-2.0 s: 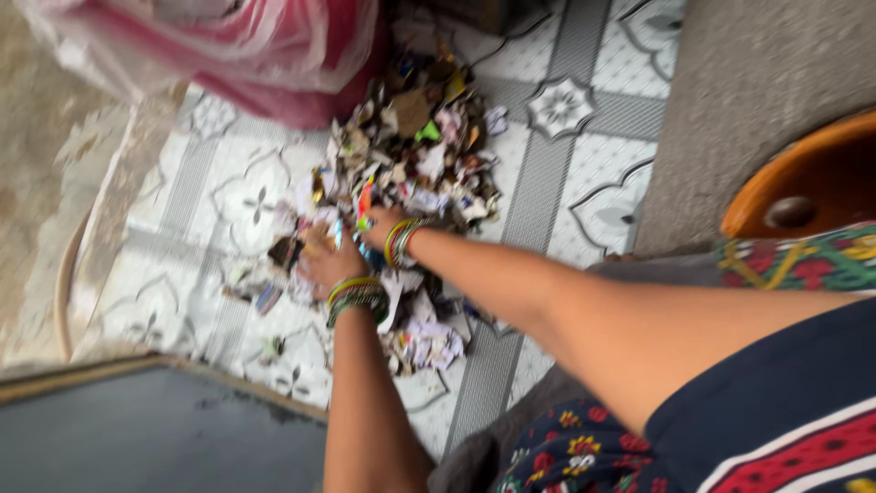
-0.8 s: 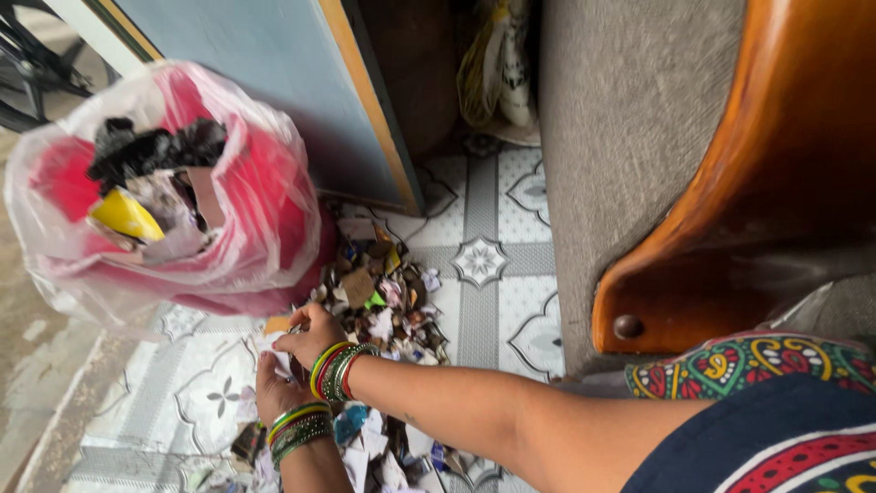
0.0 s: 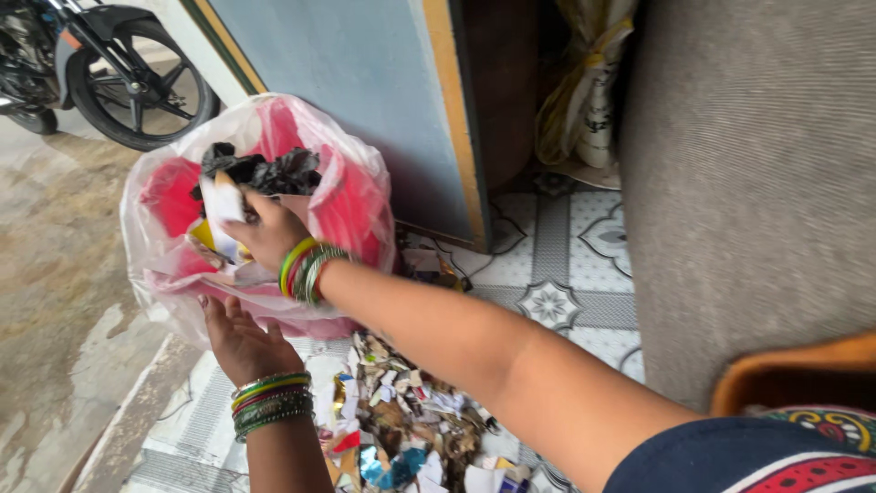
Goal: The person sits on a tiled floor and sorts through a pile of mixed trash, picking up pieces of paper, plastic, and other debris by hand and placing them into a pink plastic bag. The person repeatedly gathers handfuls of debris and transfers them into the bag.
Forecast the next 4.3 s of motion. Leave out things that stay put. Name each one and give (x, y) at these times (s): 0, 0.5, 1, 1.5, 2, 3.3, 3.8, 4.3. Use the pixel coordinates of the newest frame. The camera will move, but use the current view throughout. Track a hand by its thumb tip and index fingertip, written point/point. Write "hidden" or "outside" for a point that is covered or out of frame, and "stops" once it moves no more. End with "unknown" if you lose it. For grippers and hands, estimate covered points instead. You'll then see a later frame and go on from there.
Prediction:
white paper scrap with brown card: (223, 205) (245, 202) stops
red, green and blue foil wrappers: (375, 460) (375, 460) (375, 460) (375, 460) (362, 405) (376, 388) (360, 380) (344, 358)
left hand: (208, 304)/(215, 295) (227, 325)/(238, 307) (271, 382)/(268, 372) (319, 398)/(304, 390) (322, 405)/(342, 399) (363, 416)/(355, 408) (320, 399)/(333, 390) (324, 356)/(312, 346)
right hand: (228, 227)/(234, 209) (262, 312)/(270, 305) (295, 377)/(293, 369) (333, 410)/(329, 409) (384, 387)/(381, 383) (381, 399)/(373, 391) (350, 388)/(347, 395) (346, 337)/(344, 338)

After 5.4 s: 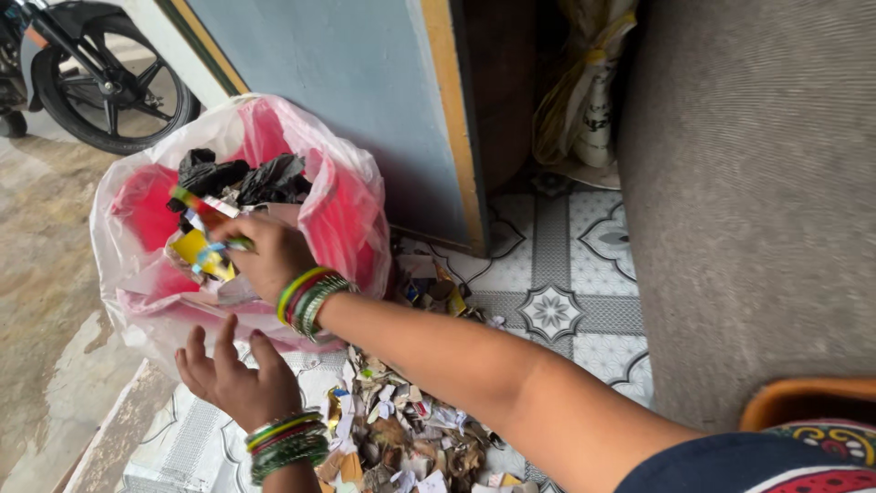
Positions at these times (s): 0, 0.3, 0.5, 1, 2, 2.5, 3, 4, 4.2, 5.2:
red, green and blue foil wrappers: (208, 227) (261, 253) stops
blue and white packet: (484, 485) (484, 485) (484, 485) (484, 485) (484, 485) (484, 485) (484, 485) (484, 485) (484, 485) (425, 408)
pile of paper scraps and debris: (411, 418) (411, 418) (411, 418) (411, 418) (411, 418) (399, 422) (391, 407) (404, 408) (407, 410) (422, 424)
left hand: (257, 337)/(236, 321) (271, 343)/(243, 327) (273, 353)/(242, 339) (306, 382)/(247, 375) (401, 438)/(350, 428) (417, 457)/(363, 442) (418, 465)/(402, 471) (436, 451)/(367, 447) outside/(394, 478) outside/(494, 458)
right hand: (230, 251)/(222, 235) (246, 282)/(237, 274) (257, 323)/(248, 310) (311, 394)/(295, 347) (435, 473)/(424, 433) (437, 461)/(437, 438) (419, 459)/(423, 436) (400, 392)/(401, 395) (430, 443)/(448, 397) (438, 396)/(437, 384)

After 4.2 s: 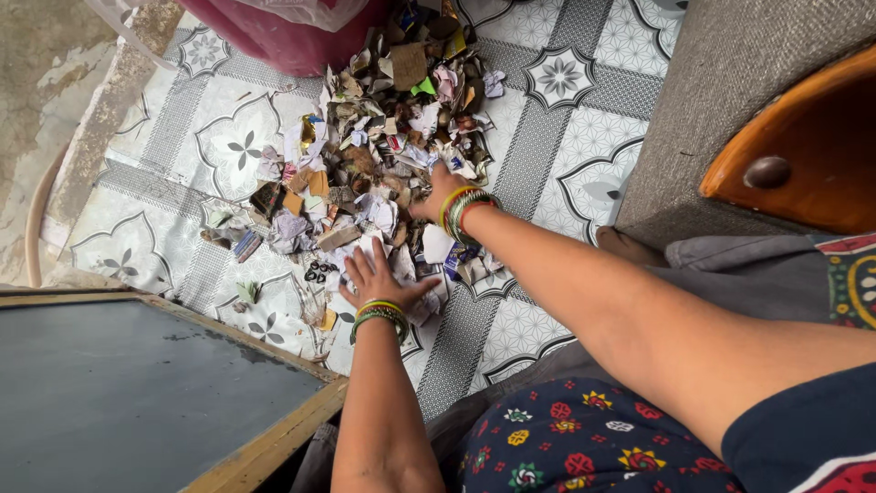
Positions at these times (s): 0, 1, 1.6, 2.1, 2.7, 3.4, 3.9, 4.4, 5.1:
blue and white packet: (445, 249) (402, 175) (390, 154) (216, 48) outside outside outside outside outside
pile of paper scraps and debris: (376, 164) (386, 178) (379, 196) stops
left hand: (438, 285)/(370, 236) (485, 276)/(469, 237) (354, 161)/(356, 156) (244, 80)/(217, 68) (233, 59)/(235, 33) (231, 32)/outside (295, 72)/(261, 33) (302, 61)/(256, 23) (251, 77)/(160, 21)
right hand: (410, 214)/(439, 177) (425, 170)/(427, 159) (416, 143)/(413, 141) (266, 56)/(272, 54) (232, 21)/(226, 22) outside (265, 19)/(250, 19) outside (236, 60)/(207, 41)

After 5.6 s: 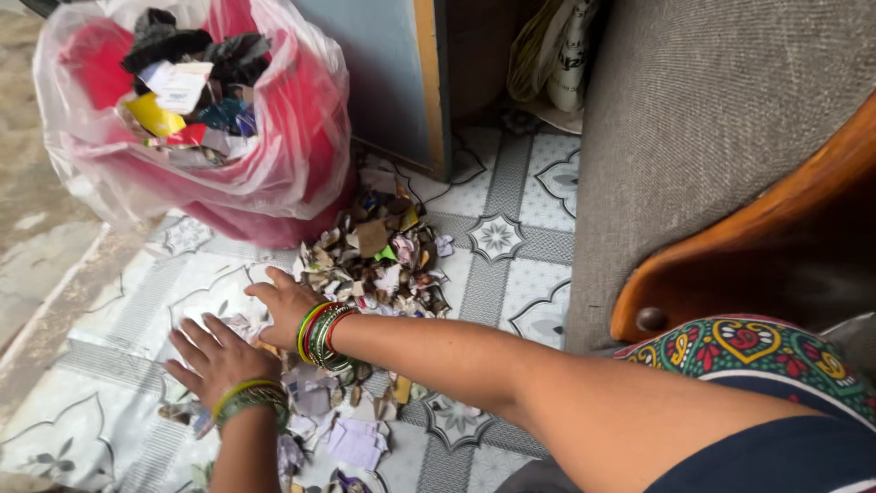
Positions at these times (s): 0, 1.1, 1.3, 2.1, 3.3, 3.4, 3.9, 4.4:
folded white paper: hidden hidden hidden hidden hidden hidden (411, 283) (338, 317)
brown fibrous clump with scraps: hidden hidden (350, 278) hidden (391, 278) (394, 281) (382, 309) (382, 309)
pile of paper scraps and debris: (363, 301) (362, 279) (355, 266) (386, 254) (376, 278) (376, 274) (391, 302) (391, 302)
left hand: (253, 342)/(201, 316) (305, 360)/(262, 345) (276, 358)/(225, 345) (298, 334)/(263, 334) (357, 335)/(348, 338) (374, 341)/(355, 342) (362, 310)/(329, 314) (292, 329)/(309, 308)
right hand: (261, 336)/(246, 284) (313, 335)/(303, 315) (299, 329)/(282, 306) (282, 321)/(271, 303) (396, 336)/(376, 320) (400, 339)/(380, 313) (426, 277)/(410, 243) (339, 297)/(324, 279)

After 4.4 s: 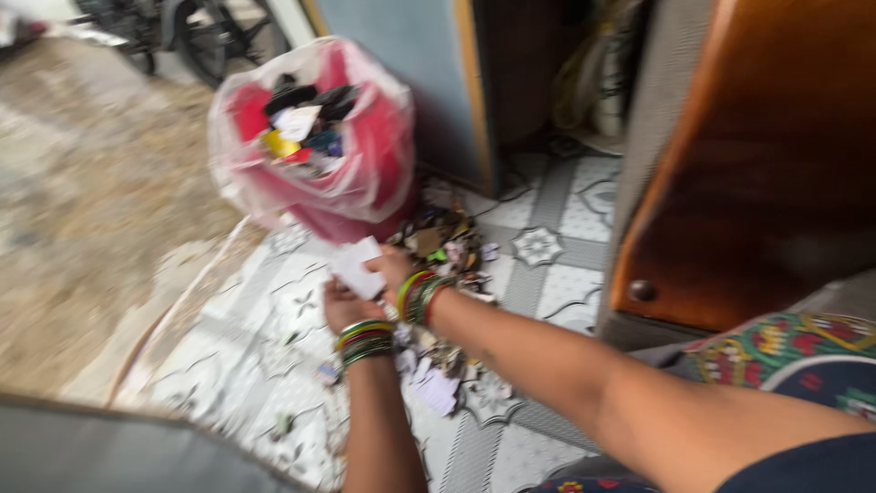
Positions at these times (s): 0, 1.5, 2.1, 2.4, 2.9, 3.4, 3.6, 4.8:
folded white paper: (357, 266) (263, 155) (244, 103) stops
left hand: (326, 285)/(341, 271) (256, 201)/(277, 183) (272, 203)/(288, 185) (304, 231)/(326, 219) (348, 270)/(363, 279) (364, 288)/(376, 297) (360, 289)/(373, 292) (322, 268)/(304, 266)
right hand: (365, 264)/(355, 250) (299, 178)/(304, 162) (288, 190)/(293, 167) (317, 233)/(317, 223) (369, 291)/(363, 278) (388, 305)/(377, 274) (389, 307)/(388, 302) (356, 249)/(353, 247)

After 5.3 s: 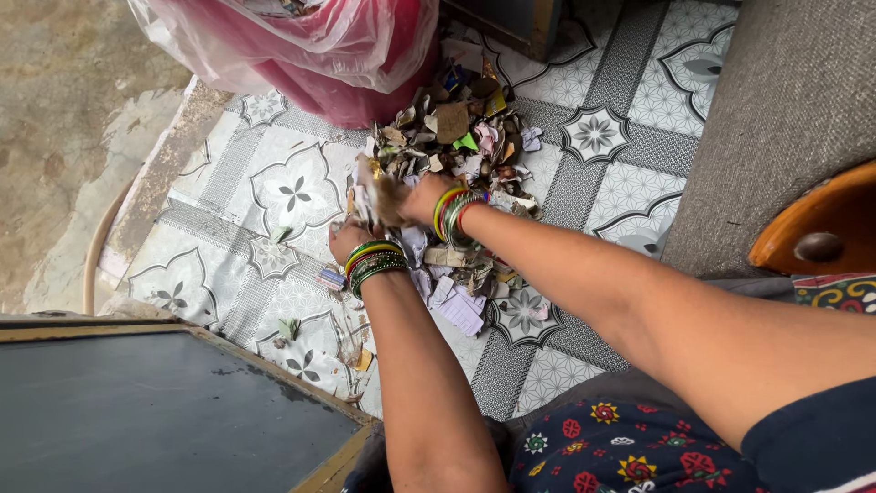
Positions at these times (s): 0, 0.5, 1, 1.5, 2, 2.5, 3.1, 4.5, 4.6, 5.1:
brown fibrous clump with scraps: (382, 193) (343, 191) (277, 141) (266, 74) outside hidden hidden outside stops
beige cardboard scrap: (445, 256) (445, 256) (445, 256) (445, 256) (445, 256) (445, 256) (445, 256) (317, 128) (304, 96) outside
left hand: (349, 224)/(341, 222) (307, 201)/(321, 177) (248, 188)/(263, 162) (249, 109)/(268, 89) outside (251, 39)/(275, 40) (386, 182)/(399, 190) (331, 156)/(347, 140) (325, 124)/(341, 106) (305, 42)/(336, 39)
right hand: (404, 208)/(417, 216) (347, 147)/(362, 166) (301, 152)/(310, 141) (304, 101)/(306, 107) outside (340, 45)/(339, 24) (423, 209)/(425, 199) (339, 149)/(344, 124) (329, 120)/(337, 99) (326, 65)/(328, 49)

